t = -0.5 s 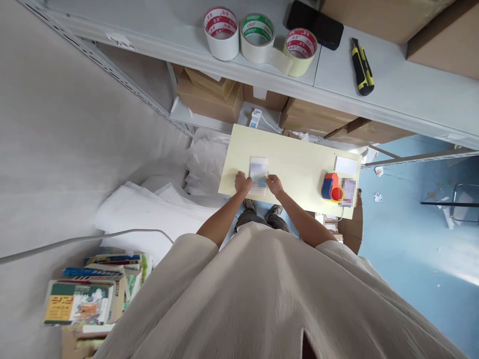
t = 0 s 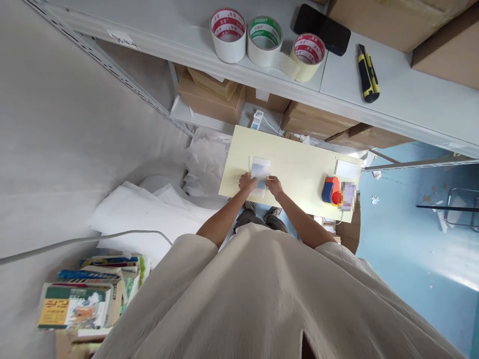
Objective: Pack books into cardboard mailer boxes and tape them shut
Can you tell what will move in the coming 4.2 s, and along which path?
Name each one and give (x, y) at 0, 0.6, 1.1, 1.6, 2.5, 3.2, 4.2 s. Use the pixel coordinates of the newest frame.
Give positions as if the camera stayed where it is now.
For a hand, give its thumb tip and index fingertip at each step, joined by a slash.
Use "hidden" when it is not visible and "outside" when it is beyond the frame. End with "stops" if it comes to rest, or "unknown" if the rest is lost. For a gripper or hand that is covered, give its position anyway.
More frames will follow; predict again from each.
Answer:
book in translucent white sleeve: (260, 174) (248, 151) (245, 146) stops
small white paper strip: hidden hidden hidden (260, 165) (279, 226) (203, 307) hidden
left hand: (255, 179)/(252, 175) (244, 160)/(243, 152) (242, 163)/(244, 155) (261, 170)/(264, 163) (270, 230)/(271, 221) (208, 307)/(202, 301) outside
right hand: (264, 180)/(267, 177) (250, 160)/(252, 153) (250, 161)/(252, 155) (276, 176)/(277, 174) (288, 227)/(289, 224) (216, 302)/(214, 296) (168, 352)/(167, 342)

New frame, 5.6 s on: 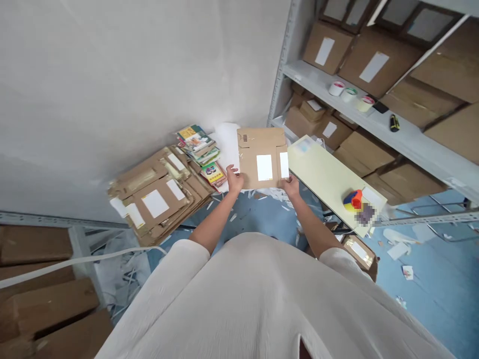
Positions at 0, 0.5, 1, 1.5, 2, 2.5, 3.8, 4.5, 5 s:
cardboard mailer box with white labels: (263, 158) (311, 171) (323, 167) (316, 153) (317, 153) (317, 154) (341, 150) stops
left hand: (241, 175)/(233, 163) (287, 180)/(284, 168) (298, 175)/(297, 166) (296, 161)/(297, 157) (301, 153)/(304, 151) (302, 150)/(303, 146) (328, 142)/(324, 141) (327, 144)/(328, 142) (329, 140)/(329, 146)
right hand: (282, 179)/(284, 177) (323, 192)/(324, 192) (334, 189)/(334, 189) (336, 175)/(340, 175) (324, 176)/(326, 179) (320, 177)/(323, 179) (350, 167)/(353, 171) (346, 161)/(349, 164) (350, 161)/(349, 163)

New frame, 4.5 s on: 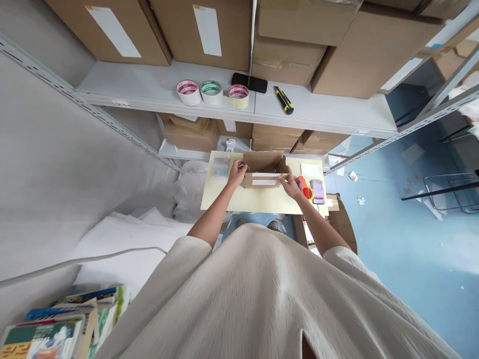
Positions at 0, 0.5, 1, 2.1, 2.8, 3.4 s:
left hand: (245, 165)/(245, 159) (244, 165)/(248, 164) (251, 171)/(248, 163) (253, 172)/(253, 164) (258, 167)/(258, 157) (268, 172)/(268, 160)
right hand: (276, 177)/(280, 169) (281, 176)/(279, 169) (279, 172)/(283, 169) (279, 171)/(277, 167) (284, 166)/(282, 164) (285, 170)/(286, 165)

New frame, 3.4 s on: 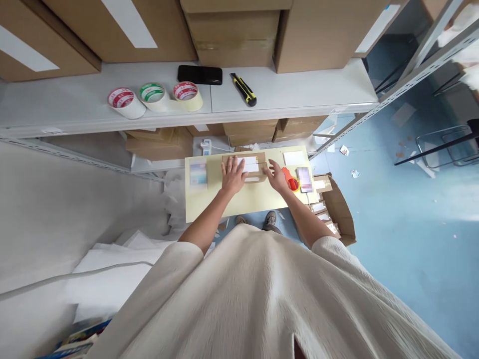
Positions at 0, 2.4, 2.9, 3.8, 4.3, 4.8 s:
blue and orange tape dispenser: (290, 179) (261, 156) (261, 156) (246, 157) (239, 159) (235, 160)
left hand: (247, 173)/(245, 160) (243, 150)/(241, 146) unknown
right hand: (265, 168)/(267, 161) (262, 171)/(268, 156) (262, 171)/(268, 157) (256, 170)/(256, 156) (246, 170)/(249, 156) (243, 169)/(244, 155)

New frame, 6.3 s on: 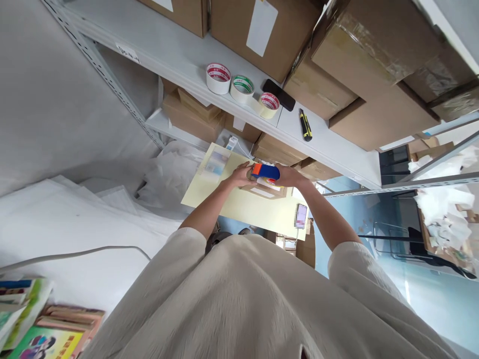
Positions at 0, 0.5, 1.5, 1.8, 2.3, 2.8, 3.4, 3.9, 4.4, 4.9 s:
cardboard mailer box with white labels: (264, 185) (263, 187) (263, 180) (264, 180) (263, 180) (264, 181) (264, 180) (265, 181) (269, 174) (259, 190)
blue and orange tape dispenser: (266, 173) (279, 175) (345, 199) (344, 198) (321, 194) (311, 197) (310, 196) (316, 203) stops
left hand: (256, 185)/(257, 166) (256, 185)/(255, 167) (253, 184)/(252, 163) (253, 184)/(252, 163) (257, 187)/(253, 163) (258, 186)/(254, 163) (254, 185)/(253, 164) (254, 186)/(253, 160) (259, 177)/(253, 158) (247, 191)/(242, 178)
right hand: (270, 183)/(272, 171) (273, 186)/(275, 173) (320, 205)/(321, 196) (318, 204)/(318, 195) (294, 200)/(292, 189) (283, 202)/(285, 192) (288, 199)/(289, 199) (287, 187)/(287, 188) (282, 190)/(289, 178) (275, 199)/(278, 196)

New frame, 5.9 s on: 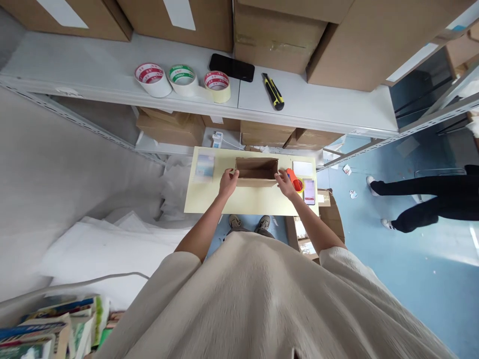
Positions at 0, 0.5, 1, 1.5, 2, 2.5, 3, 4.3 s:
book in translucent white sleeve: (204, 166) (204, 166) (206, 166) (206, 163) (220, 141) (260, 169) (252, 172) hidden
left hand: (238, 170)/(234, 169) (220, 167)/(217, 164) (200, 170)/(193, 166) (201, 172)/(199, 167) (219, 156)/(209, 152) (248, 170)/(250, 165) (240, 172)/(236, 165) (246, 180)/(252, 162)
right hand: (274, 173)/(277, 171) (271, 175)/(270, 165) (273, 178)/(271, 168) (272, 181)/(271, 169) (269, 179)/(270, 160) (268, 176)/(277, 151) (271, 174)/(275, 158) (270, 173)/(270, 160)

